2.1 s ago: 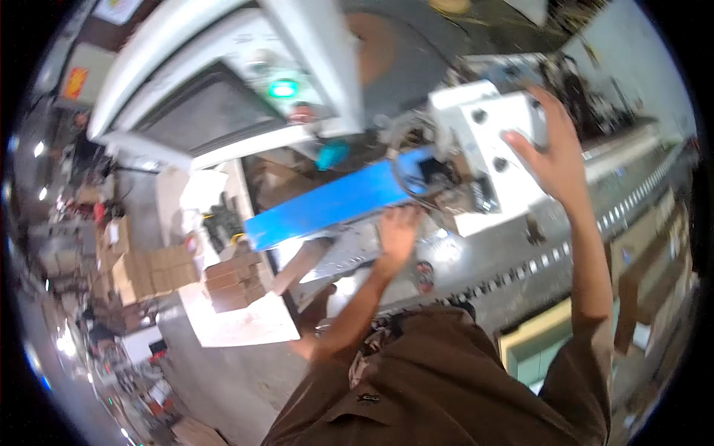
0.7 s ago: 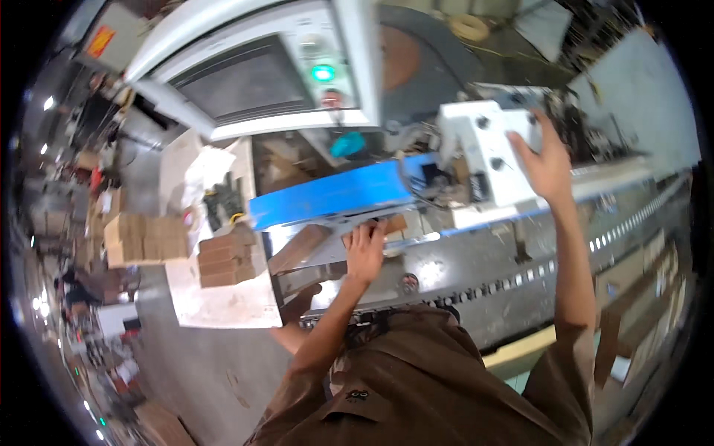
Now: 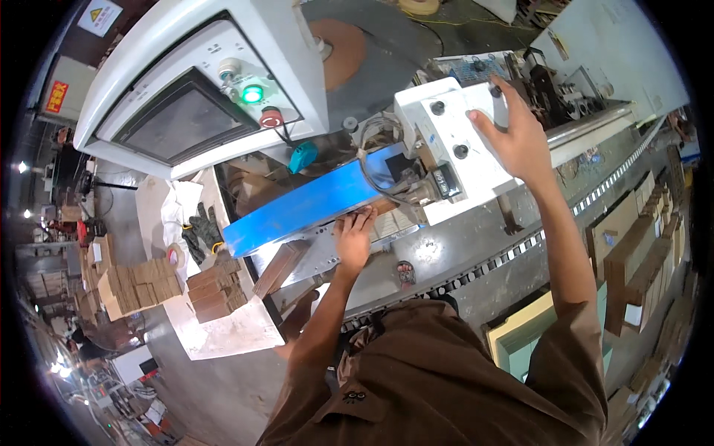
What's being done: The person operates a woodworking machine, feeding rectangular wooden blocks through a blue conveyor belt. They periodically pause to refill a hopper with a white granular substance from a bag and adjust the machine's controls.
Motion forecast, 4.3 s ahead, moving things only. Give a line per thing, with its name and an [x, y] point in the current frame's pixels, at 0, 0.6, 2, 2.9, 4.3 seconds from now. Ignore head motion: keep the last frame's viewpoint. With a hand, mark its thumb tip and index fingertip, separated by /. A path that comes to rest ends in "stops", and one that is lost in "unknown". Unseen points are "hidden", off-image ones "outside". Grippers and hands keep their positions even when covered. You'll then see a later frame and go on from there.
brown wooden block: [369, 213] [399, 199] hidden hidden hidden
brown wooden block: [279, 268] [279, 268] [346, 226] [373, 210] hidden
brown wooden block: hidden hidden [276, 265] [276, 265] [322, 250]
left hand: [364, 229]/[374, 210] [402, 207]/[403, 197] [359, 229]/[351, 216] [374, 220]/[377, 206] [321, 261]/[315, 244]
right hand: [473, 113]/[500, 82] [482, 109]/[503, 81] outside outside [448, 113]/[480, 73]

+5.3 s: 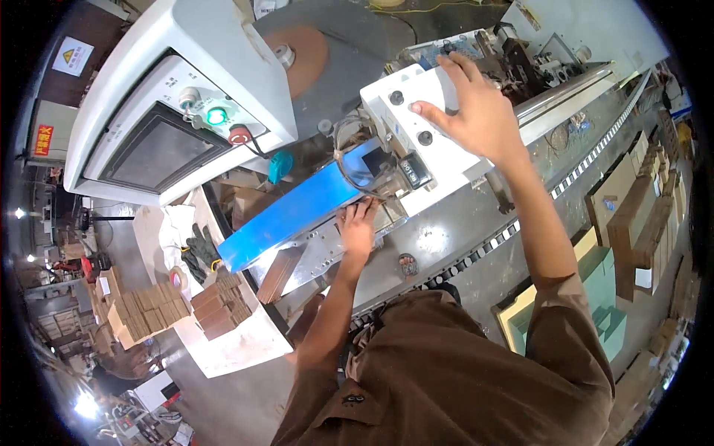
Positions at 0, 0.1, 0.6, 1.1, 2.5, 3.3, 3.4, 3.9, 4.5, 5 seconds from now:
brown wooden block: [279, 273] [279, 273] [279, 273] [282, 266] [374, 204] hidden hidden hidden hidden hidden
brown wooden block: hidden hidden hidden hidden [280, 272] [318, 249] [340, 234] [354, 213] [380, 196] hidden
left hand: [368, 218]/[374, 201] [375, 209]/[378, 202] [302, 260]/[297, 252] [287, 276]/[274, 264] [376, 208]/[374, 197] [318, 262]/[308, 246] [344, 244]/[336, 228] [354, 226]/[355, 208] [385, 202]/[385, 193] [292, 269]/[272, 260]

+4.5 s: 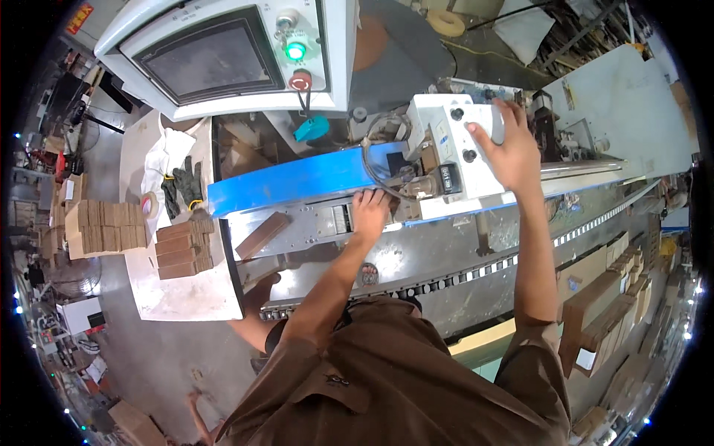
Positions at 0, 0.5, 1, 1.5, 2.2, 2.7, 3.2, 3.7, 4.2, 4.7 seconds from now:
brown wooden block: [262, 234] [263, 233] [326, 217] [351, 202] [380, 200] hidden hidden hidden hidden hidden
brown wooden block: hidden hidden [264, 234] [264, 234] [264, 234] [267, 234] [325, 215] [352, 203] [370, 205] hidden
left hand: [384, 205]/[388, 197] [275, 235]/[259, 219] [324, 229]/[322, 208] [338, 218]/[351, 202] [385, 208]/[389, 198] [274, 242]/[263, 227] [334, 223]/[339, 207] [344, 219]/[354, 203] [369, 213]/[380, 200] [311, 217]/[309, 210]

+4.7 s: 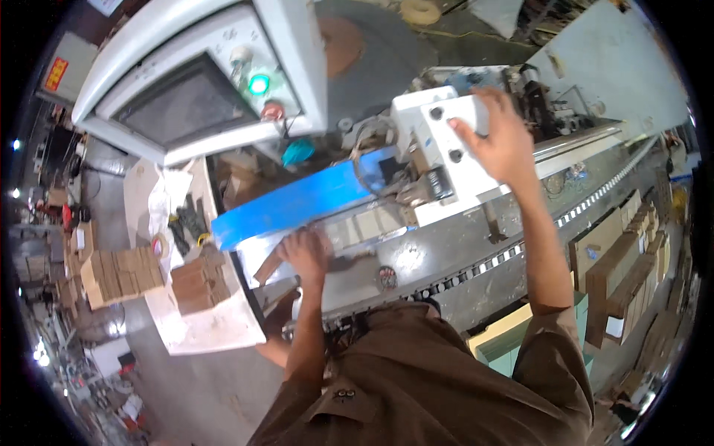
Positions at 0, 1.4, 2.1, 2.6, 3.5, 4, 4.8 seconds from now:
brown wooden block: [274, 260] [358, 213] hidden hidden hidden hidden hidden
brown wooden block: hidden [275, 260] [275, 260] [301, 246] [352, 216] [377, 206] hidden
left hand: [315, 236]/[311, 228] [355, 227]/[365, 212] [316, 239]/[314, 229] [301, 260]/[293, 246] [344, 227]/[352, 211] [382, 212]/[380, 204] [299, 348]/[298, 347]
right hand: [453, 122]/[480, 93] [452, 125]/[480, 91] [452, 124]/[481, 94] [449, 123]/[478, 94] [452, 123]/[479, 91] [458, 116]/[479, 88] [459, 100]/[476, 76]

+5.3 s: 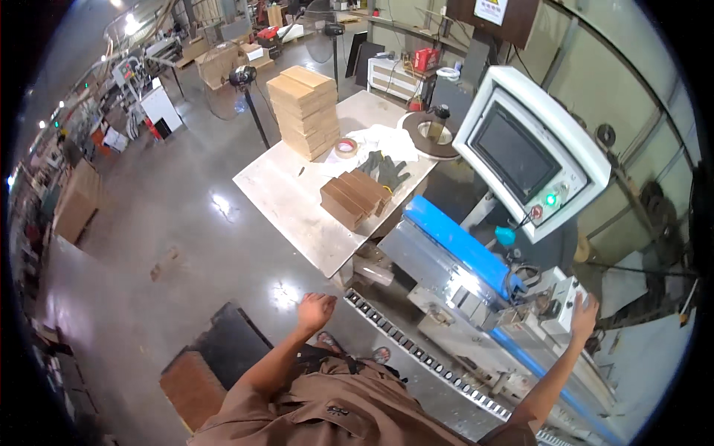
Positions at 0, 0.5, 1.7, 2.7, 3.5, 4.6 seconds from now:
left hand: [332, 303]/[332, 301] [270, 372]/[269, 375] [207, 320]/[209, 324] [229, 173]/[232, 174] [304, 101]/[308, 102] [420, 98]/[423, 102]
right hand: [579, 294]/[591, 294] [554, 294]/[564, 295] [179, 224]/[180, 222] [171, 87]/[169, 90] [289, 18]/[285, 25] [421, 15]/[420, 19]

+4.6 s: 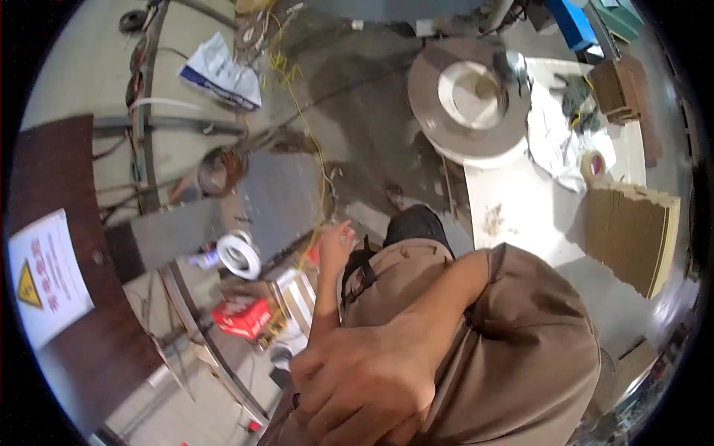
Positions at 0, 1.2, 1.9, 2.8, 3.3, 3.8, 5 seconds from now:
left hand: [349, 234]/[346, 224] outside outside outside outside outside outside
right hand: outside/[351, 436] outside outside outside outside outside outside

